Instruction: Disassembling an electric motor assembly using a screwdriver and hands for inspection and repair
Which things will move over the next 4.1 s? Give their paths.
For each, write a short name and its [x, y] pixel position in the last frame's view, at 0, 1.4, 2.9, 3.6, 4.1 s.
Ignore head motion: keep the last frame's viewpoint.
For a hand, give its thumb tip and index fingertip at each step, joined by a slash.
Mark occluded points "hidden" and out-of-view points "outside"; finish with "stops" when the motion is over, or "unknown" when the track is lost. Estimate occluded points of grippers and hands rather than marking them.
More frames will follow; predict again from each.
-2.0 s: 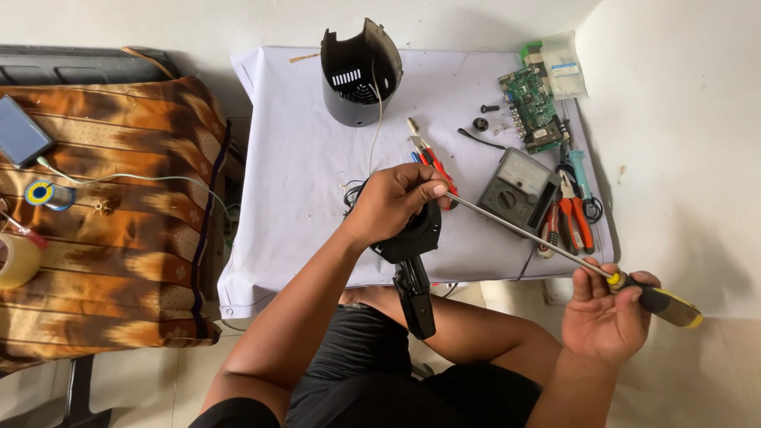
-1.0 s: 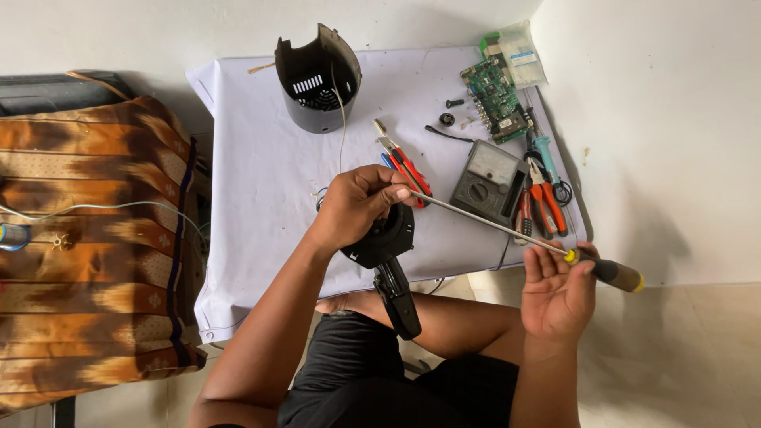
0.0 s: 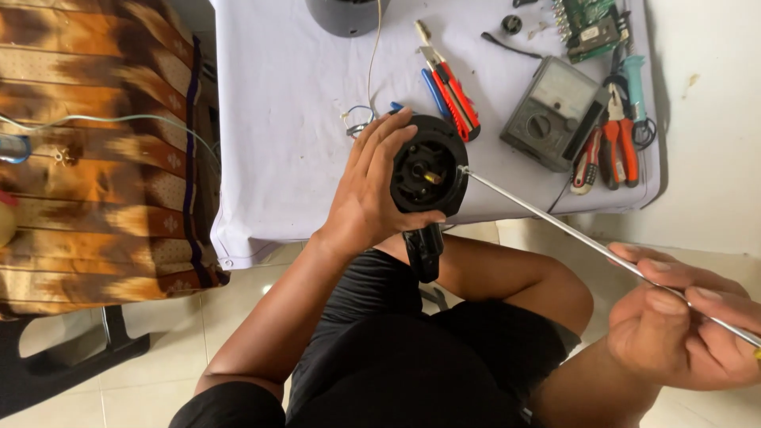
long screwdriver with black and yellow handle: [690, 306] [662, 207] [663, 196] [673, 221] [655, 248]
right hand: [675, 284]/[706, 297] [573, 185]/[597, 191] [593, 177]/[604, 179] [586, 199]/[616, 171] [553, 210]/[602, 212]

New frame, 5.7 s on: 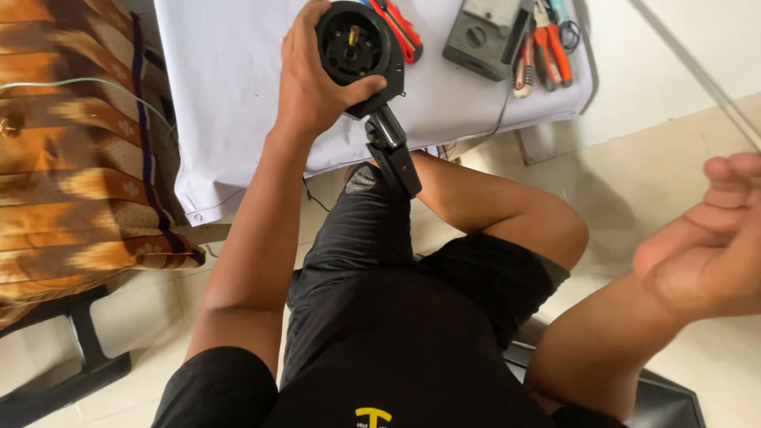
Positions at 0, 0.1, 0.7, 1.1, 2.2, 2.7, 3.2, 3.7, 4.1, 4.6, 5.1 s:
long screwdriver with black and yellow handle: [725, 105] [734, 193] [504, 157] [452, 1] outside [425, 20] [443, 25] [511, 56] [504, 37] [495, 197] [497, 184]
electric motor assembly with black cover and arm: [357, 62] [358, 59] [350, 66] [354, 94] [367, 59] [372, 63] [369, 62] [375, 67] stops
left hand: [384, 78]/[336, 13] [380, 80]/[330, 1] [378, 87]/[336, 7] [392, 106]/[345, 28] [407, 54]/outside [408, 71]/outside [388, 83]/[353, 21] [447, 113]/[445, 96] [457, 114]/[454, 100] [333, 84]/[349, 89] [339, 80]/[352, 96]
right hand: outside/[749, 172] outside/[756, 213] [493, 207]/[490, 196] [457, 32]/[449, 27] [458, 7]/[456, 2] [436, 75]/[437, 71] [444, 60]/[444, 59] [463, 129]/[464, 121] [459, 117]/[468, 102] [514, 225]/[524, 203] [518, 209]/[524, 183]

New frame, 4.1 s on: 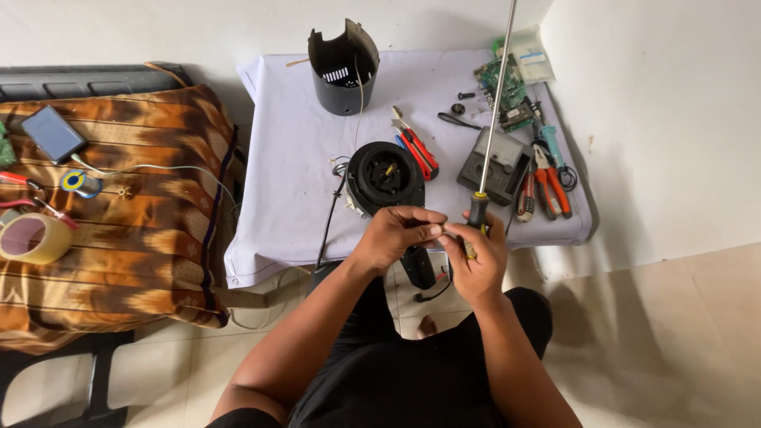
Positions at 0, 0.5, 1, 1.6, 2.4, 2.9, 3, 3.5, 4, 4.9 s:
long screwdriver with black and yellow handle: [484, 178] [486, 309] [482, 296] [589, 174] [473, 103] [465, 117] [477, 114] [451, 110] [457, 109] [462, 105]
left hand: [443, 231]/[444, 219] [345, 196]/[357, 201] [348, 195]/[357, 207] [379, 176]/[389, 177] [370, 207]/[376, 174] stops
right hand: [444, 234]/[451, 223] [502, 340]/[513, 319] [501, 323]/[507, 299] [540, 179]/[552, 169] [423, 133]/[418, 128] [393, 142]/[404, 127] [402, 132]/[411, 130] [401, 133]/[420, 142] [423, 125]/[410, 127] [420, 128]/[411, 116]

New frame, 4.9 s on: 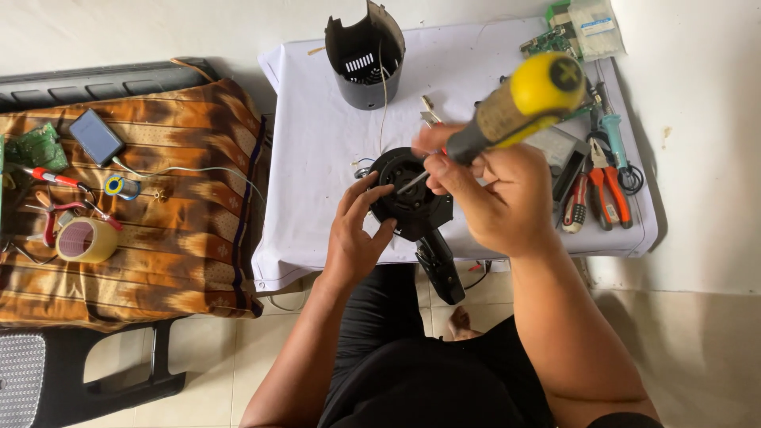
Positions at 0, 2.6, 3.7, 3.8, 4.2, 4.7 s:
long screwdriver with black and yellow handle: [490, 126] [614, 105] [482, 197] [475, 185] [495, 205] [495, 205]
electric motor assembly with black cover and arm: [411, 196] [416, 197] [411, 229] [398, 216] [428, 192] [429, 192]
black power cord: hidden [319, 263] [319, 263] [319, 263] [319, 263] [336, 262]
left hand: [389, 223]/[389, 188] [439, 226]/[393, 163] [415, 271]/[363, 205] [395, 251]/[340, 210] [359, 246]/[333, 223] [370, 255]/[352, 226]
right hand: [433, 164]/[424, 145] [616, 98]/[663, 73] [405, 191]/[413, 182] [485, 213]/[488, 208] [423, 250]/[467, 211] [422, 263]/[454, 236]

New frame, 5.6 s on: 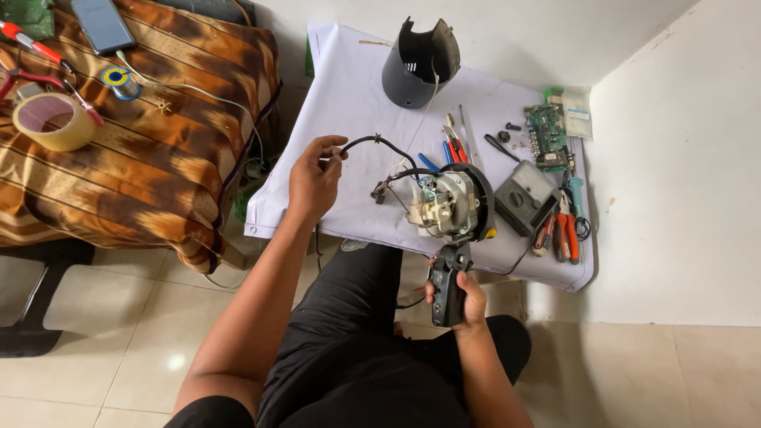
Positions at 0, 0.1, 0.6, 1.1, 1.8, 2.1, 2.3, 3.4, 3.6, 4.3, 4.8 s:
electric motor assembly with black cover and arm: [452, 208] [452, 210] [472, 202] [456, 207] [451, 191] [444, 191] [445, 192] [440, 196] [443, 197] [455, 196] [457, 192]
black power cord: [345, 147] [340, 150] [353, 183] [379, 243] [347, 224] [347, 224] [347, 224] [351, 199] [349, 201] [358, 211] [332, 228]
left hand: [333, 161]/[344, 142] [331, 164]/[342, 146] [342, 193]/[353, 181] [373, 250]/[379, 239] [425, 211]/[407, 183] [417, 198]/[407, 186] [403, 183]/[397, 185] [359, 208]/[355, 191] [350, 210]/[354, 196] [360, 216]/[353, 190] [340, 230]/[331, 239]
right hand: [460, 275]/[437, 254] [463, 279]/[437, 258] [488, 275]/[448, 252] [482, 264]/[442, 249] [477, 255]/[437, 243] [475, 255]/[434, 247] [476, 254]/[434, 248] [493, 240]/[436, 243] [494, 238]/[436, 245] [468, 254]/[479, 237] [481, 240]/[505, 223]

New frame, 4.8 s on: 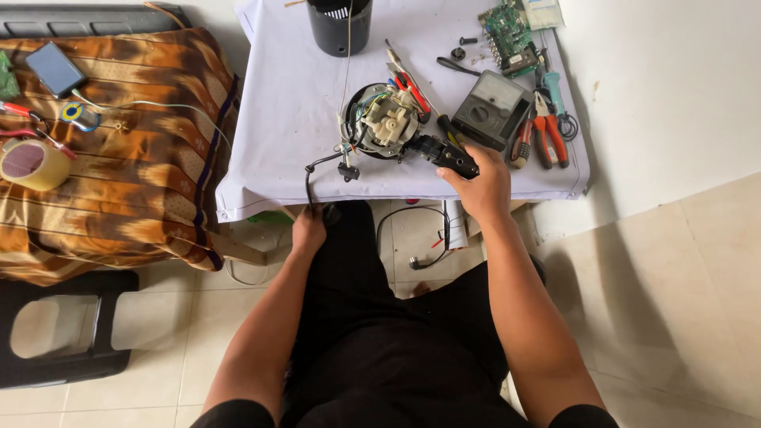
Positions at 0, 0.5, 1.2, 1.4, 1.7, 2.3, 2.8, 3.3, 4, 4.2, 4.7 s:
black power cord: [310, 202] [393, 233] [414, 246] [426, 248] [453, 265] [455, 289] [437, 292] [438, 300] [458, 299] [467, 292] [406, 273]
left hand: [320, 203]/[317, 214] [424, 248]/[430, 248] [387, 240]/[398, 243] [362, 239]/[370, 238] [366, 238]/[368, 228] [354, 232]/[349, 209] [347, 207]/[338, 195] [351, 162]/[351, 171] [332, 157]/[323, 163] [327, 159]/[333, 156] [338, 153]/[338, 143]
right hand: [442, 170]/[465, 146] [447, 183]/[487, 147] [454, 235]/[464, 242] [503, 214]/[494, 211] [541, 210]/[544, 213] [538, 243]/[549, 239] [503, 251]/[516, 245] [489, 270]/[504, 254] [517, 282]/[533, 263] [542, 280]/[540, 251] [451, 243]/[452, 227]

